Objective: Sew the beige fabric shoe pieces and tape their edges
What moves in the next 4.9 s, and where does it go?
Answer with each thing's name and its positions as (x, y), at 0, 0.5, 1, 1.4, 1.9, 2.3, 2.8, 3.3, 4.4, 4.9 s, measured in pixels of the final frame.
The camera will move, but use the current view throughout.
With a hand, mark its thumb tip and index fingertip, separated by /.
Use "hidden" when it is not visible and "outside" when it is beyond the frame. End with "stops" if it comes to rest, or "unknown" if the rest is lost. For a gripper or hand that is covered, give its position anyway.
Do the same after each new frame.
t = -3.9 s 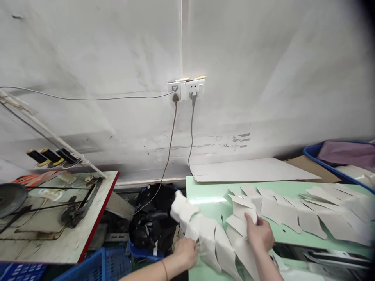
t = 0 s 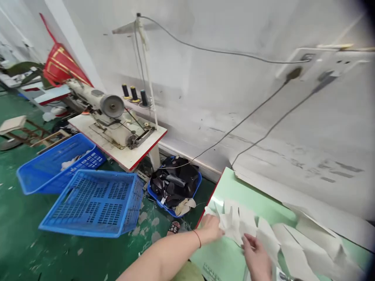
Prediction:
chain of beige fabric shoe pieces: (270, 240) (273, 234) (262, 222) (268, 222) (267, 220) (266, 219) (256, 216) (250, 213) (262, 211) (268, 214)
left hand: (233, 238)/(226, 228) (219, 234)/(216, 229) (212, 220)/(210, 214) (220, 229)/(216, 221) (208, 228)/(200, 230) (176, 215)/(177, 217) (195, 207)/(198, 218) (211, 210)/(208, 204) (217, 195)/(219, 198) (231, 218)/(234, 203)
right hand: (244, 231)/(244, 234) (217, 229)/(219, 223) (210, 217)/(212, 216) (222, 218)/(220, 216) (217, 228)/(215, 235) (206, 236)/(207, 244) (202, 212)/(195, 215) (216, 208)/(216, 205) (222, 203)/(221, 200) (239, 204)/(235, 204)

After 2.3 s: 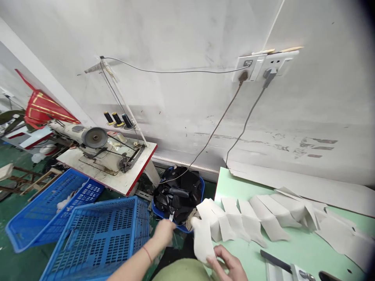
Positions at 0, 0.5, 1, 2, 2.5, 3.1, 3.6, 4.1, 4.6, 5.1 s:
chain of beige fabric shoe pieces: (258, 219) (249, 217) (250, 214) (256, 210) (262, 211) (263, 222) (263, 219) (260, 216) stops
left hand: (179, 236)/(181, 238) (194, 223)/(201, 234) (212, 221)/(210, 214) (212, 204)/(216, 205) (227, 227)/(229, 208) (227, 221)/(232, 210) (226, 207)/(228, 200) (226, 202)/(224, 196) (225, 205)/(223, 197) (222, 201)/(220, 197)
right hand: (209, 254)/(212, 263) (201, 227)/(196, 232) (219, 216)/(219, 213) (219, 211)/(219, 207) (236, 207)/(235, 206) (231, 209)/(228, 202) (227, 201)/(226, 192) (234, 201)/(225, 195) (234, 202)/(230, 196) (243, 204)/(234, 198)

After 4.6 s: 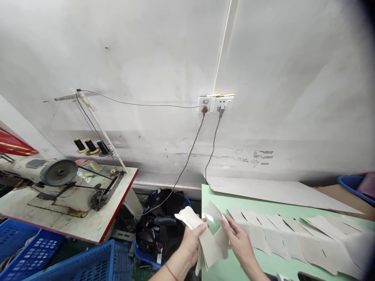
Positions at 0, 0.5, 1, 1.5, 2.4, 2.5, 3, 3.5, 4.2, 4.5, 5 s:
chain of beige fabric shoe pieces: (240, 233) (238, 232) (239, 234) (239, 238) (236, 244) (238, 245) (239, 240) (236, 247) (232, 247) (231, 248) (228, 245)
left hand: (210, 227)/(207, 218) (207, 223)/(205, 218) (217, 242)/(212, 222) (211, 229)/(214, 223) (214, 239)/(213, 224) (216, 242)/(214, 223) (214, 234)/(214, 224) (222, 254)/(222, 230) (224, 255)/(225, 230) (227, 270)/(226, 238) (228, 257)/(226, 232)
right hand: (218, 221)/(214, 215) (225, 222)/(217, 216) (228, 222)/(225, 219) (219, 232)/(218, 221) (219, 234)/(218, 219) (219, 233)/(216, 223) (221, 236)/(218, 221) (221, 233)/(217, 225) (224, 234)/(221, 224) (236, 234)/(233, 230) (225, 238)/(225, 225)

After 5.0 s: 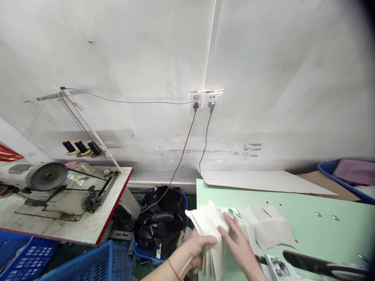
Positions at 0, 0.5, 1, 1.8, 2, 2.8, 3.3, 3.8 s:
chain of beige fabric shoe pieces: (220, 234) (217, 231) (213, 232) (210, 237) (211, 240) (209, 239) (213, 234) (209, 238)
left hand: (219, 245)/(218, 222) (213, 234)/(212, 221) (217, 243)/(215, 222) (212, 233)/(210, 217) (212, 238)/(212, 221) (213, 238)/(213, 217) (211, 238)/(208, 217) (217, 256)/(217, 223)
right hand: (217, 228)/(217, 217) (218, 232)/(214, 217) (227, 223)/(223, 218) (217, 231)/(214, 215) (216, 228)/(212, 224) (220, 228)/(216, 221) (225, 230)/(220, 218) (235, 219)/(233, 217)

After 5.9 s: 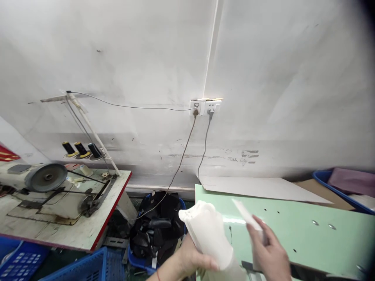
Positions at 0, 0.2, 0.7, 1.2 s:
chain of beige fabric shoe pieces: (208, 237) (207, 233) (213, 236) (218, 241)
left hand: (221, 265)/(218, 230) (212, 241)/(213, 219) (212, 247)/(207, 219) (215, 241)/(209, 224)
right hand: (249, 225)/(252, 219) (230, 240)/(231, 219) (223, 238)/(233, 218) (226, 235)/(221, 231)

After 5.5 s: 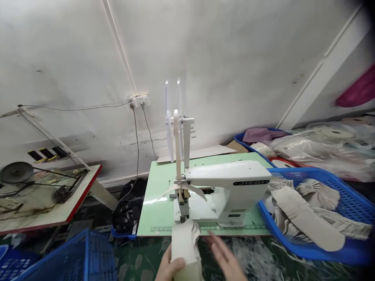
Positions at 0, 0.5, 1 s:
chain of beige fabric shoe pieces: (186, 251) (199, 252) (214, 253)
right hand: (218, 241)/(215, 235) (246, 211)/(248, 212) (251, 265)/(248, 263)

